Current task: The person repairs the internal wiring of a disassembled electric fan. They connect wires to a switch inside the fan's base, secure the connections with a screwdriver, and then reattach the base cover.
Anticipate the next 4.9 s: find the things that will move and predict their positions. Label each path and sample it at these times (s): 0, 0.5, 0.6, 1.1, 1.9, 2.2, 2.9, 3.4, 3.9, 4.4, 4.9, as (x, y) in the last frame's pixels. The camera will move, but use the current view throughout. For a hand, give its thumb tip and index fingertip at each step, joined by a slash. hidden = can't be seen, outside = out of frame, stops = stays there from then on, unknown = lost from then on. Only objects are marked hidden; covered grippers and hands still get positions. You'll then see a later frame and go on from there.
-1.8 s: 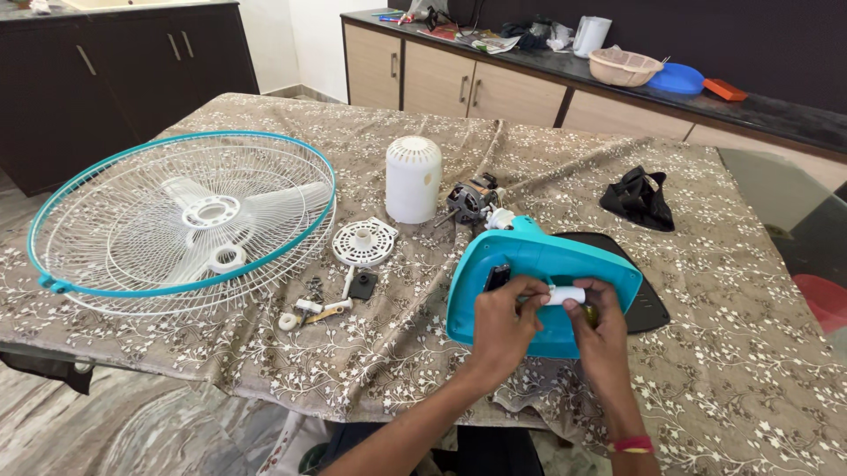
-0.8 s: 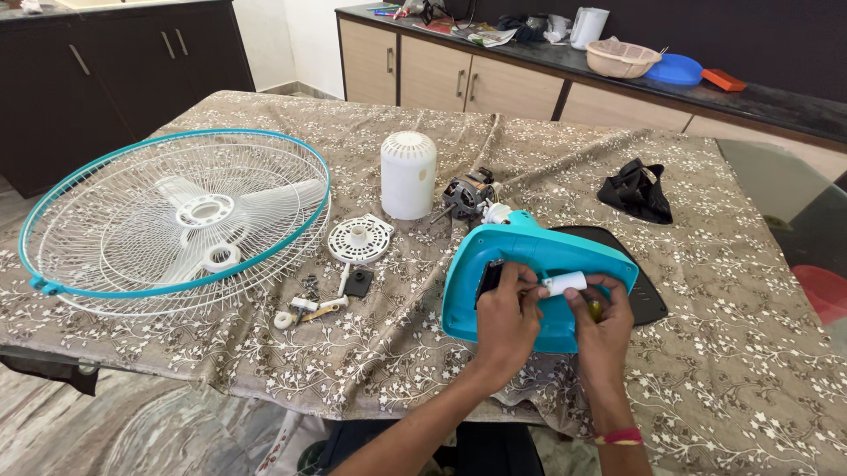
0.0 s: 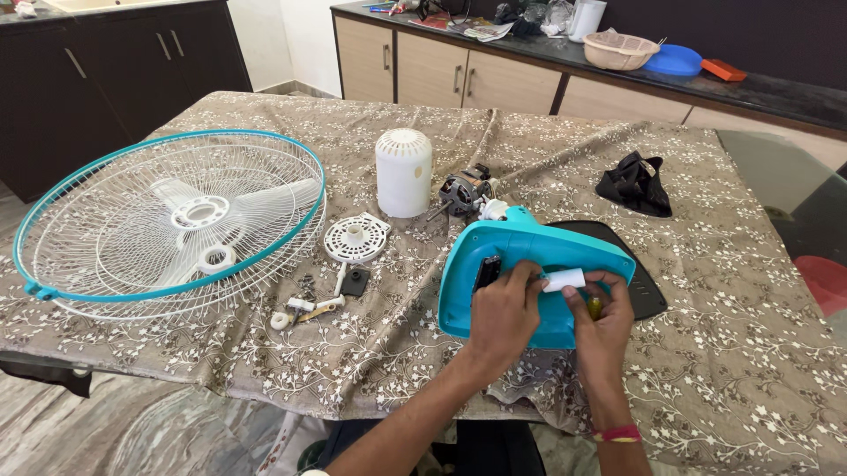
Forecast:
teal fan base with motor: (533, 279) (533, 279) (533, 279) (533, 279) (533, 279) (533, 279) (533, 272) (528, 289) (520, 291) stops
white cylindrical capacitor: (565, 279) (566, 279) (565, 281) (565, 279) (559, 281) (545, 280) (533, 279) (526, 299) stops
yellow screwdriver: (594, 305) (597, 308) (596, 309) (597, 312) (587, 316) hidden hidden hidden hidden (548, 311) (555, 313)
left hand: (541, 280)/(536, 272) (539, 282)/(543, 273) (538, 282)/(543, 273) (539, 282)/(536, 266) (533, 275)/(540, 266) (524, 278)/(540, 266) (510, 272)/(460, 215) (500, 289)/(456, 248) (525, 305)/(519, 235) (517, 299)/(517, 234) (519, 299)/(517, 237)
right hand: (564, 290)/(584, 279) (565, 291)/(587, 282) (565, 291)/(587, 283) (564, 291)/(585, 283) (549, 289)/(571, 278) (545, 280)/(550, 276) (539, 273)/(551, 279) (535, 294)/(544, 297) (539, 297)/(544, 295) (533, 288)/(540, 296) (532, 297)/(541, 297)

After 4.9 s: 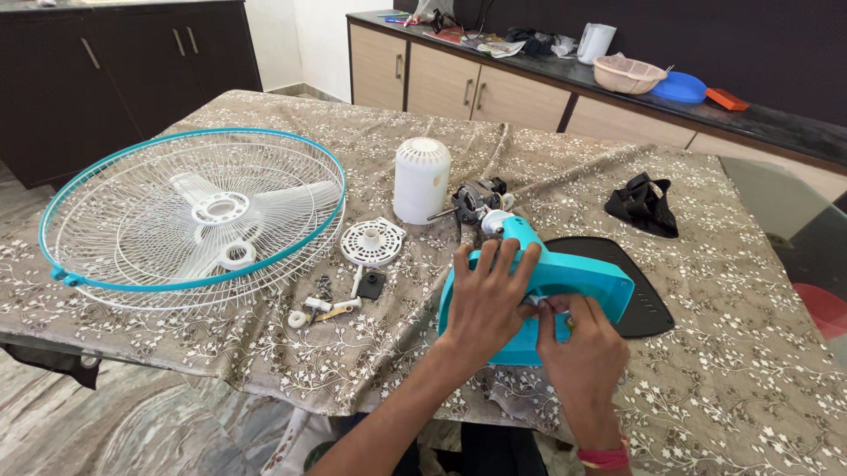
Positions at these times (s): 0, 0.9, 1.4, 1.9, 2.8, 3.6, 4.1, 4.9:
yellow screwdriver: (568, 321) (575, 329) (595, 364) (591, 385) (569, 352) (569, 356) (567, 351) (558, 332)
right hand: (546, 304)/(554, 305) (561, 307)/(561, 309) (602, 362)/(614, 361) (596, 393)/(599, 375) (576, 371)/(583, 353) (566, 366)/(580, 358) (563, 354)/(575, 356) (562, 339)/(564, 352)

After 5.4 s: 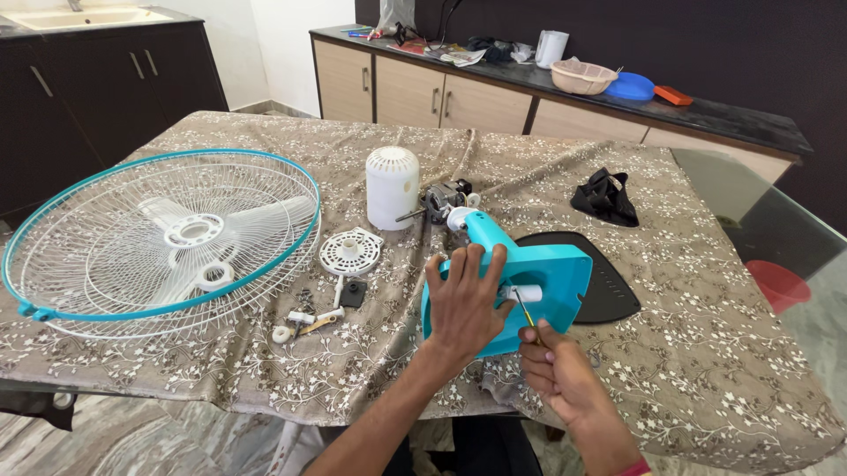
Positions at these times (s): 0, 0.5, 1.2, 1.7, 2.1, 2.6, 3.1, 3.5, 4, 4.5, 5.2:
teal fan base with motor: (504, 290) (507, 292) (506, 291) (506, 292) (507, 292) (508, 294) (507, 290) (507, 289) (494, 290) (491, 290) (483, 286)
yellow screwdriver: (532, 325) (533, 322) (530, 311) (528, 310) (530, 314) (530, 316) (639, 303) (602, 325) (609, 323) (661, 316) (704, 323)
black base cover: (594, 275) (594, 275) (594, 275) (594, 275) (594, 275) (594, 275) (594, 275) (595, 274) (610, 291) (624, 296) (601, 295)
left hand: (512, 304)/(499, 249) (511, 299)/(499, 251) (508, 295)/(497, 252) (507, 294)/(497, 253) (510, 296)/(496, 255) (511, 298)/(496, 256) (503, 295)/(497, 234) (450, 300)/(427, 269) (416, 287)/(414, 273) (410, 282)/(410, 276) (379, 290)/(409, 295)
right hand: (540, 321)/(529, 340) (529, 324)/(533, 323) (532, 325)/(536, 310) (533, 324)/(537, 311) (530, 318)/(531, 311) (537, 318)/(523, 322) (601, 313)/(613, 301) (574, 332)/(583, 323) (596, 325)/(608, 323) (645, 346)/(659, 330) (678, 303)/(688, 321)

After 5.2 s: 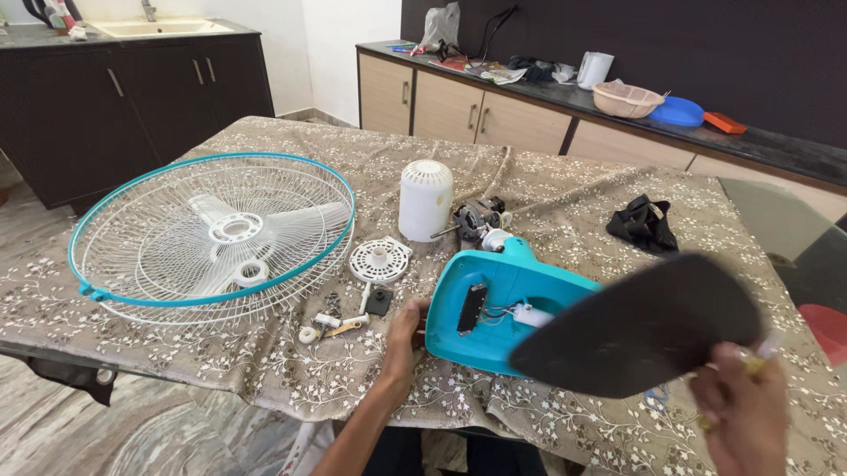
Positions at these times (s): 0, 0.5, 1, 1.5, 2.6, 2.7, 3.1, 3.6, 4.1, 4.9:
teal fan base with motor: (512, 307) (510, 265) (513, 274) (513, 274) (510, 269) (510, 267) (497, 259) (502, 260) (507, 264) (509, 267)
yellow screwdriver: (749, 366) (632, 337) (641, 349) (640, 347) (631, 368) (635, 369) (629, 368) (629, 367) (629, 366) (618, 372)
black base cover: (638, 327) (522, 315) (524, 324) (523, 321) (527, 319) (532, 319) (529, 316) (525, 319) (523, 321) (507, 317)
left hand: (408, 301)/(437, 309) (417, 310)/(436, 305) (441, 318)/(426, 304) (459, 335)/(438, 309) (470, 357)/(442, 297) (468, 358)/(444, 294) (472, 361)/(444, 291) (472, 359)/(441, 292) (475, 355)/(435, 286) (447, 328)/(428, 288)
right hand: (720, 342)/(731, 362) (603, 317)/(606, 317) (608, 321)/(622, 323) (611, 316)/(622, 320) (606, 334)/(615, 340) (617, 335)/(619, 340) (616, 334)/(613, 338) (611, 335)/(615, 344) (613, 334)/(611, 344) (592, 334)/(604, 339)

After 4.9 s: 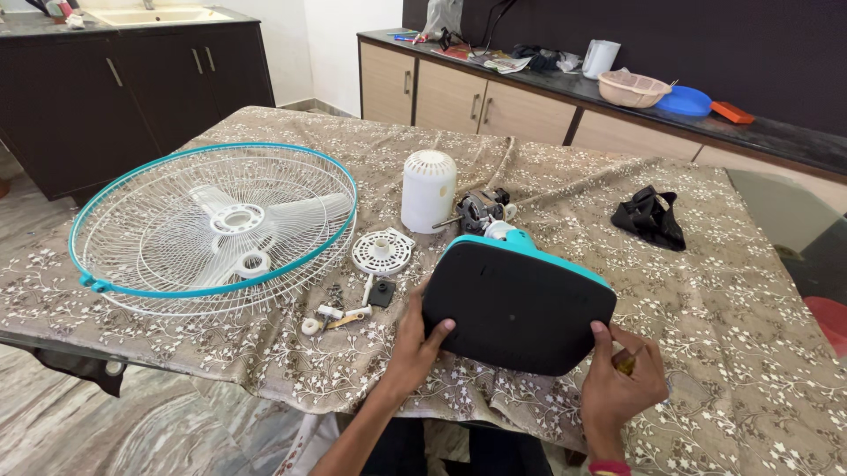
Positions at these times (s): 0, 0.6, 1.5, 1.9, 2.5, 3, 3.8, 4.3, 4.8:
teal fan base with motor: (515, 257) (511, 256) (510, 259) (513, 258) (513, 243) (515, 244) (529, 226) (528, 225) (532, 206)
yellow screwdriver: (625, 364) (607, 346) (614, 332) (621, 320) (622, 294) (612, 305) (598, 320) (590, 330) (600, 326)
black base cover: (513, 308) (507, 308) (507, 313) (510, 313) (511, 296) (508, 295) (523, 272) (523, 271) (530, 259)
left hand: (452, 318)/(433, 277) (442, 310)/(425, 275) (452, 312)/(430, 284) (455, 313)/(435, 287) (454, 326)/(439, 294) (443, 317)/(427, 288) (445, 326)/(430, 287) (444, 322)/(433, 290) (491, 373)/(471, 321)
right hand: (599, 325)/(611, 330) (615, 312)/(593, 296) (597, 308)/(583, 304) (592, 301)/(604, 292) (574, 288)/(591, 251) (543, 353)/(563, 326) (567, 310)/(579, 295) (551, 339)/(568, 313) (568, 319)/(575, 312)

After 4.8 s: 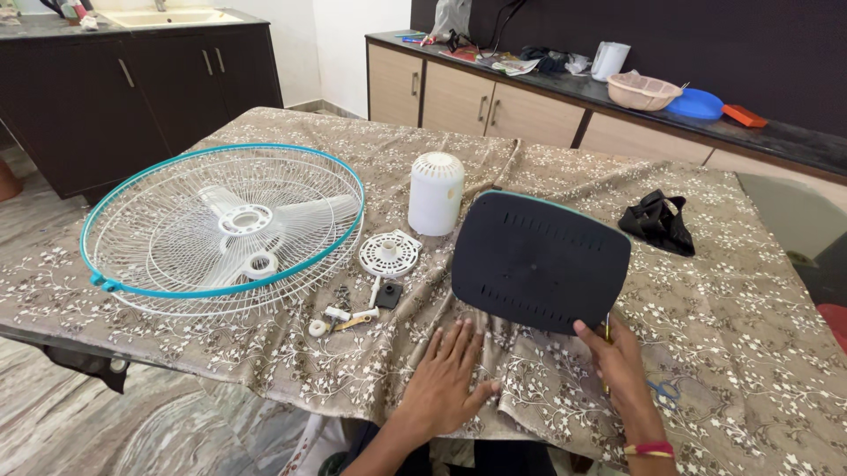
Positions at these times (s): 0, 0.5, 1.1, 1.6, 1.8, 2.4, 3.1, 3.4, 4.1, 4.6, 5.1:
teal fan base with motor: (540, 209) (570, 251) (544, 230) (536, 244) (540, 243) (546, 244) stops
yellow screwdriver: (607, 331) (654, 364) (627, 359) (614, 358) (623, 360) (641, 369) stops
black base cover: (537, 262) (583, 307) (540, 289) (533, 299) (536, 300) stops
small metal screw: hidden hidden hidden hidden hidden hidden hidden hidden (460, 261) (483, 240) (485, 239)
left hand: (497, 377)/(477, 324) (504, 405)/(486, 348) (444, 296)/(447, 282) (443, 300)/(443, 286) (439, 315)/(441, 296) (327, 298)/(338, 285) (331, 285)/(335, 284) (338, 290)/(337, 292) (456, 269)/(455, 261) (480, 244)/(477, 241) (486, 240)/(494, 220)
right hand: (575, 323)/(582, 316) (621, 359)/(624, 353) (585, 358)/(595, 344) (580, 361)/(588, 347) (592, 354)/(595, 344) (658, 330)/(620, 331) (666, 327)/(622, 333) (665, 327)/(624, 332) (662, 329)/(622, 333) (662, 328)/(618, 334) (655, 330)/(619, 336)

